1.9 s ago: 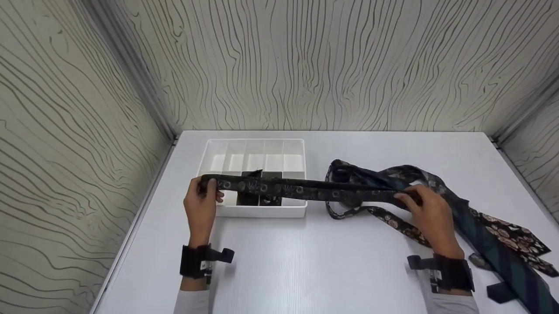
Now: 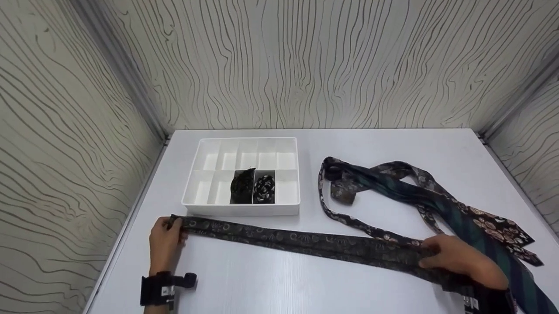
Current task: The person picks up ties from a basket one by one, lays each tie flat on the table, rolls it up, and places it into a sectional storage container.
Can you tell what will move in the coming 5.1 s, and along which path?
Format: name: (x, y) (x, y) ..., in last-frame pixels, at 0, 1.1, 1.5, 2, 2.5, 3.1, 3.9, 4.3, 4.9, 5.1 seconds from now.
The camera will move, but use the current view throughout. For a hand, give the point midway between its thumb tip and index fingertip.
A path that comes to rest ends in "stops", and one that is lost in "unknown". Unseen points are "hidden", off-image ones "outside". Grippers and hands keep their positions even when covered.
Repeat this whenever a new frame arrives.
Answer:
dark gray paisley tie: (319, 244) (321, 233) (317, 233) (316, 233) (315, 233) (318, 234) (346, 233) (344, 233) (347, 233) (349, 233)
left hand: (186, 226) (195, 233) (204, 228) (213, 230) (223, 227) (224, 230) (230, 227) (243, 230) (236, 238) (236, 242)

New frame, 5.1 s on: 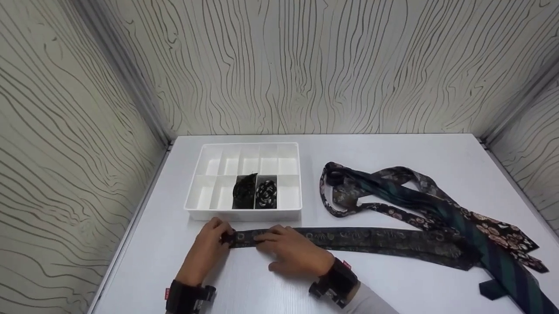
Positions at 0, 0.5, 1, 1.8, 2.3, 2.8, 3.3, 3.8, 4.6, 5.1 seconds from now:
dark gray paisley tie: (351, 239) (354, 240) (356, 240) (358, 240) (359, 240) (361, 240) (362, 240) (365, 241) stops
left hand: (238, 247) (242, 249) (252, 251) (256, 249) (263, 249) (263, 249) (272, 249) (280, 252) (284, 256) (289, 255)
right hand: (270, 264) (269, 264) (267, 262) (268, 262) (267, 250) (271, 247) (275, 246) (280, 251) (288, 255) (289, 254)

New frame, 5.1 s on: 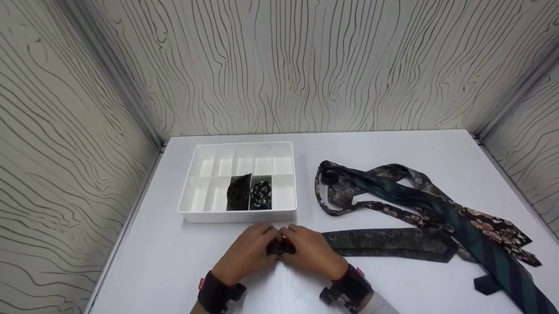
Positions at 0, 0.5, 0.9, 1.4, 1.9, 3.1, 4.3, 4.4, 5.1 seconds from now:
left hand: (284, 256) (290, 255) (292, 254) (291, 257) (293, 260) (298, 263) stops
right hand: (285, 255) (288, 255) (290, 256) (293, 257) (294, 259) (297, 261) stops

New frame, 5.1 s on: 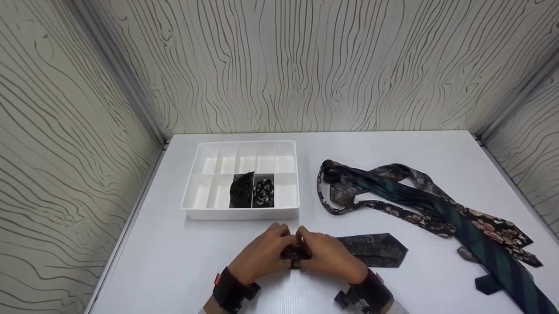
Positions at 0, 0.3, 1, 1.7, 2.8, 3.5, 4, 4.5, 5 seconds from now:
dark gray paisley tie: (356, 248) (355, 247) (353, 247) (303, 256) stops
right hand: (302, 260) (303, 261) (303, 262) (307, 262) (312, 263) (315, 261) (315, 262) (312, 261) (309, 263)

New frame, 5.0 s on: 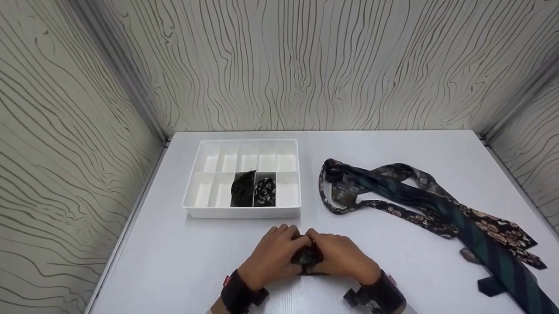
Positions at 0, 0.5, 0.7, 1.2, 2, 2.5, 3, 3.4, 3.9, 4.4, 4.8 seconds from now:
dark gray paisley tie: (307, 256) (307, 257) (308, 257) (310, 259) (312, 249) (309, 242) (297, 228) (295, 222) (284, 192) (284, 180) (288, 181)
left hand: (313, 262) (313, 262) (313, 263) (317, 265) (317, 247) (314, 235) (305, 226) (304, 224) (292, 196) (291, 184) (295, 190)
right hand: (311, 262) (316, 262) (317, 263) (318, 264) (323, 255) (322, 247) (315, 234) (309, 228) (310, 203) (303, 207) (302, 207)

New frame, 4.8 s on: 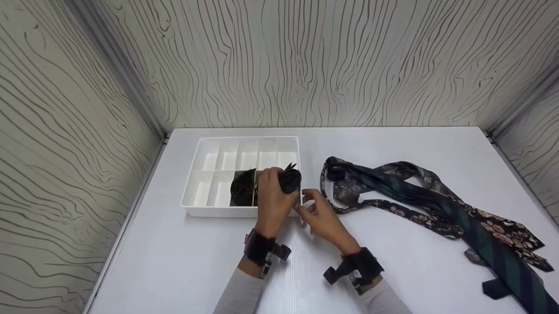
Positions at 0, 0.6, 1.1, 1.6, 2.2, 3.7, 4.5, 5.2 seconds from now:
black floral tie: (375, 202) (375, 202) (375, 202) (375, 202) (349, 212) (322, 206) (306, 193) (298, 204)
green and navy striped tie: (461, 218) (461, 218) (461, 218) (461, 218) (461, 218) (452, 219) (448, 222) (446, 222)
left hand: (296, 189) (297, 193) (295, 196) (299, 200) (326, 223) (300, 209) (295, 202) (301, 207)
right hand: (303, 207) (303, 208) (305, 212) (343, 201) (350, 224) (385, 204) (379, 207) (374, 206)

